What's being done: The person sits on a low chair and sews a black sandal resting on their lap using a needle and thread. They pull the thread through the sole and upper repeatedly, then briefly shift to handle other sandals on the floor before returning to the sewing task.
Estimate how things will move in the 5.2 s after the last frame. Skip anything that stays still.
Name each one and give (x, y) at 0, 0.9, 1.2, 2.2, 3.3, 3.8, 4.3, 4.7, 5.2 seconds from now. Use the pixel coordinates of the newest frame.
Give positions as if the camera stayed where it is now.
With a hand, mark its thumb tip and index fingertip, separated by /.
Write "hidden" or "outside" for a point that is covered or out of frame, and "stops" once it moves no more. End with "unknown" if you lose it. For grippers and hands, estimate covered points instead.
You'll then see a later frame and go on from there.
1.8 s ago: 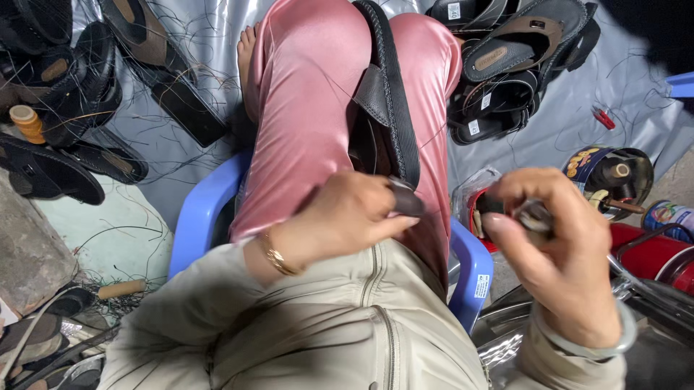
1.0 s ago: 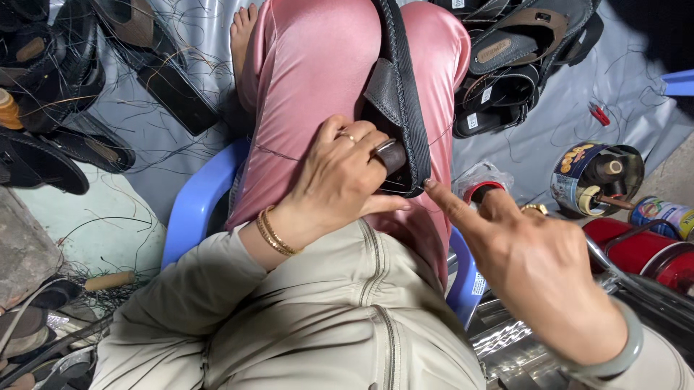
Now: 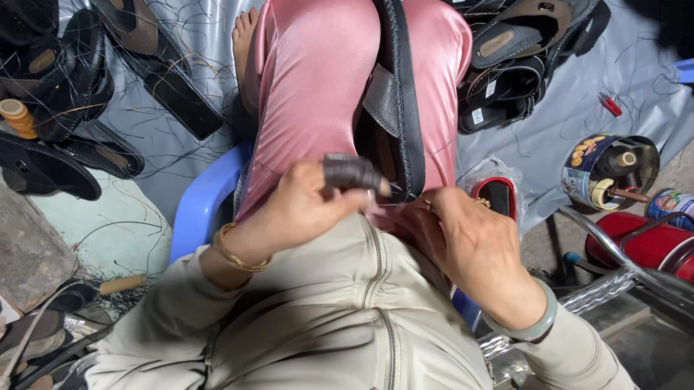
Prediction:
black sewing thread: (271, 168) (299, 185) (299, 186) (436, 207) (370, 184) (341, 137) (444, 139) (323, 164) (276, 161)
left hand: (386, 203)/(382, 200) (378, 211)/(383, 198) (382, 223)/(379, 217) (403, 198)/(410, 177) (330, 197)/(297, 195) (206, 22)/(247, 14) (411, 218)/(356, 211) (137, 118)/(104, 118) (402, 204)/(375, 168)
right hand: (425, 216)/(429, 200) (441, 226)/(425, 194) (427, 216)/(420, 196) (542, 278)/(526, 229) (628, 168)/(648, 137) (488, 192)/(486, 212) (513, 189)/(516, 203) (456, 218)/(432, 180) (463, 214)/(434, 188)

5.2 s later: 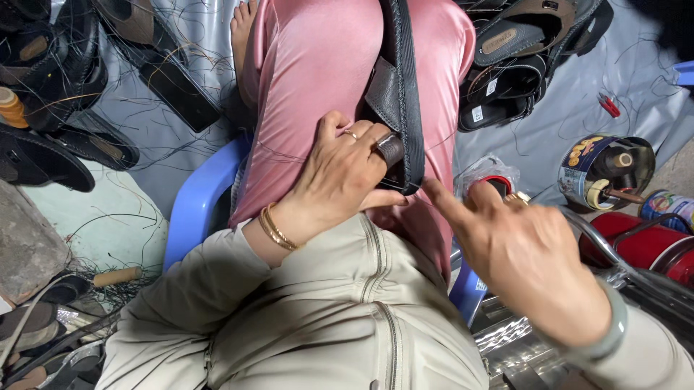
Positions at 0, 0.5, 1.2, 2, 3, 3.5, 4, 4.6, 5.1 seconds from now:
sewing awl needle: (423, 190) (415, 191) (405, 193) hidden (458, 211) (441, 200) (421, 188) (415, 191) (410, 190)
black sewing thread: (276, 157) (282, 161) (289, 168) (377, 176) (375, 170) (339, 141) (360, 175) (274, 169) (270, 170)
left hand: (404, 202)/(377, 166) (386, 213)/(355, 199) (385, 224)/(397, 168) (351, 159)/(346, 148) (325, 162)/(343, 159) (202, 6)/(242, 20) (139, 99)/(144, 85) (405, 208)/(377, 161) (400, 203)/(372, 167)
right hand: (466, 214)/(437, 187) (421, 222)/(432, 210) (441, 223)/(424, 175) (443, 224)/(457, 211) (447, 201)/(442, 179) (503, 200)/(505, 223) (462, 216)/(436, 179) (486, 213)/(429, 183) (422, 201)/(438, 198)

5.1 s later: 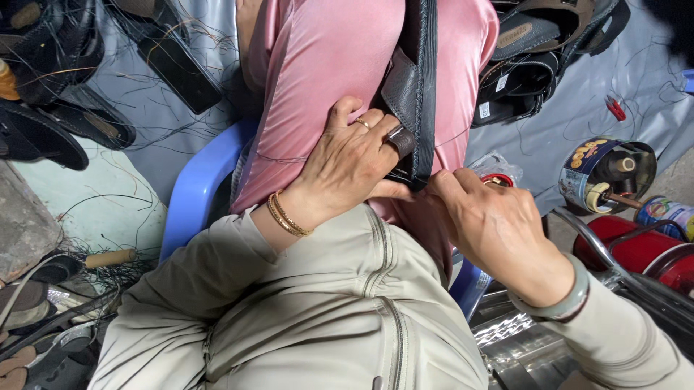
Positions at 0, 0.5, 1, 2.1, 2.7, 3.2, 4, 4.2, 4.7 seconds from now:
sewing awl needle: (422, 186) (417, 185) (412, 184) (468, 234) (471, 195) (551, 196) (432, 182) (434, 182) hidden
black sewing thread: (276, 158) (278, 170) (280, 184) (325, 134) (389, 153) (356, 129) (329, 165) (391, 177) (287, 159)
left hand: (409, 199)/(383, 160) (387, 202)/(388, 191) (398, 213)/(406, 162) (430, 224)/(435, 188) (333, 107)/(350, 137) outside/(253, 6) (189, 97)/(172, 61) (411, 227)/(379, 160) (415, 197)/(387, 162)
right hand: (433, 198)/(449, 196) (427, 208)/(445, 215) (460, 216)/(438, 173) (462, 235)/(442, 213) (455, 192)/(453, 169) (525, 189)/(521, 222) (468, 209)/(446, 173) (476, 211)/(448, 174) (457, 201)/(448, 180)

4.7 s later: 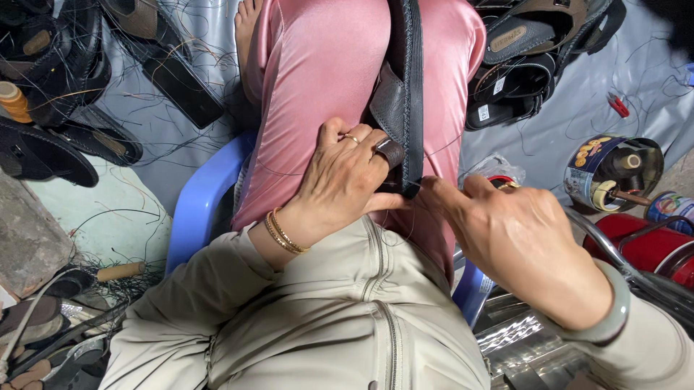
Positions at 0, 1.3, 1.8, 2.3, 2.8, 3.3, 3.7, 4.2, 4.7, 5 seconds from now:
sewing awl needle: hidden hidden (418, 186) (423, 186) (422, 185) (449, 195) (497, 236) (469, 209) (470, 220) (470, 227)
black sewing thread: (282, 172) hidden (379, 186) (378, 189) (379, 188) (309, 150) (435, 202) (445, 158) (435, 194) (430, 213)
left hand: (407, 205)/(378, 172) (380, 207)/(369, 170) (371, 181)/(379, 171) (369, 177)/(373, 168) (370, 182)/(378, 167) (401, 201)/(402, 176) (367, 173)/(376, 174) (419, 213)/(404, 147) (423, 207)/(403, 161) (431, 212)/(384, 201)
right hand: (447, 208)/(438, 187) (431, 204)/(418, 172) (429, 197)/(421, 168) (429, 193)/(423, 167) (429, 192)/(422, 166) (502, 211)/(459, 173) (531, 264)/(502, 229) (446, 209)/(441, 210) unknown

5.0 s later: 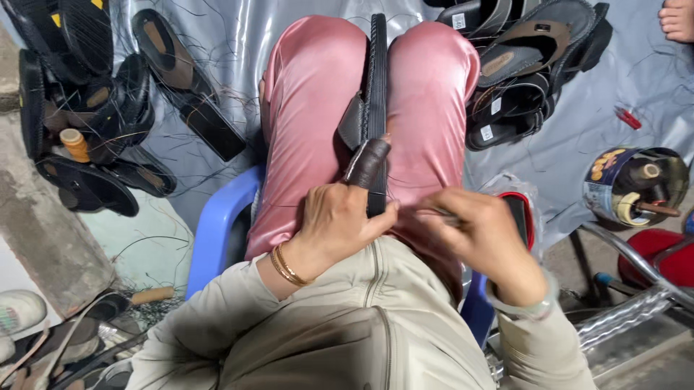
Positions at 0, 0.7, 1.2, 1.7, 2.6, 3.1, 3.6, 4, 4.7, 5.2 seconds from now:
black sandal: (370, 117) (366, 122) (371, 128) (373, 129) (362, 127) (362, 127) (356, 131) (345, 137) (362, 130) (366, 128)
sewing awl needle: (447, 218) (444, 202) (494, 239) (408, 214) (400, 209) (370, 201) (377, 212) (391, 213) (379, 210) (423, 205)
black sewing thread: (410, 208) (407, 158) (413, 208) (326, 183) (305, 169) (303, 168) (326, 188) (313, 189) (282, 192) (395, 196)
left hand: (404, 202)/(365, 196) (372, 202)/(369, 190) (372, 230)/(372, 210) (282, 203)/(259, 225) (362, 222)/(333, 219) (371, 223)/(348, 215) (368, 235)/(339, 224) (306, 190)/(311, 187) (376, 231)/(337, 169) (366, 219)/(340, 160)
right hand: (420, 220)/(421, 202) (410, 204)/(412, 173) (455, 246)/(451, 241) (423, 235)/(407, 205) (404, 225)/(365, 193) (377, 213)/(363, 178) (381, 218)/(365, 184) (390, 225)/(379, 184) (381, 223)/(368, 187) (425, 207)/(423, 173)

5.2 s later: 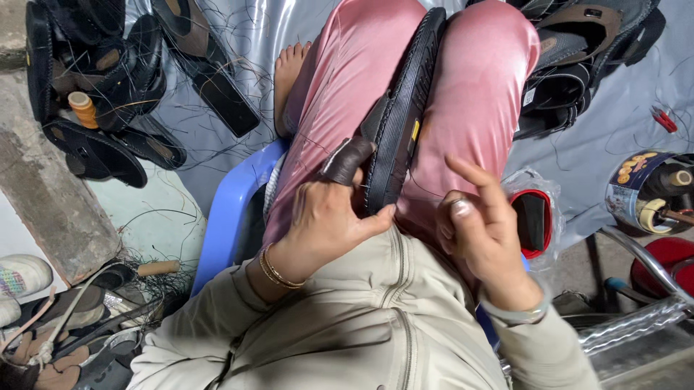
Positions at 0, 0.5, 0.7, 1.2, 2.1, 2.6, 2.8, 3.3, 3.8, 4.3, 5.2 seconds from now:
black sandal: (400, 114) (389, 114) (388, 113) (388, 108) (373, 105) (372, 105) (380, 108) (379, 102) (389, 105) stops
sewing awl needle: (455, 204) (425, 199) (414, 197) (389, 193) (388, 197) (390, 195) (407, 204) (429, 197) (387, 189) (390, 191) (395, 194)
black sewing thread: (425, 191) (465, 201) (453, 194) (429, 191) (311, 158) (312, 161) (312, 160) (410, 180) (439, 185) (431, 185) (319, 161)
left hand: (389, 213)/(367, 148) (369, 201)/(343, 160) (378, 210)/(351, 199) (375, 207)/(346, 196) (383, 206)/(350, 207) (379, 205)/(349, 208) (387, 217)/(347, 217) (376, 206)/(351, 196) (376, 206)/(357, 184) (382, 209)/(346, 214) (379, 215)/(362, 198)
right hand: (458, 206)/(457, 168) outside (630, 210)/(632, 194) (419, 225)/(399, 194) (396, 212)/(380, 196) (390, 211)/(388, 192) (397, 213)/(396, 172) (453, 219)/(439, 176) (414, 213)/(396, 183) (413, 226)/(397, 187) (401, 204)/(384, 171)

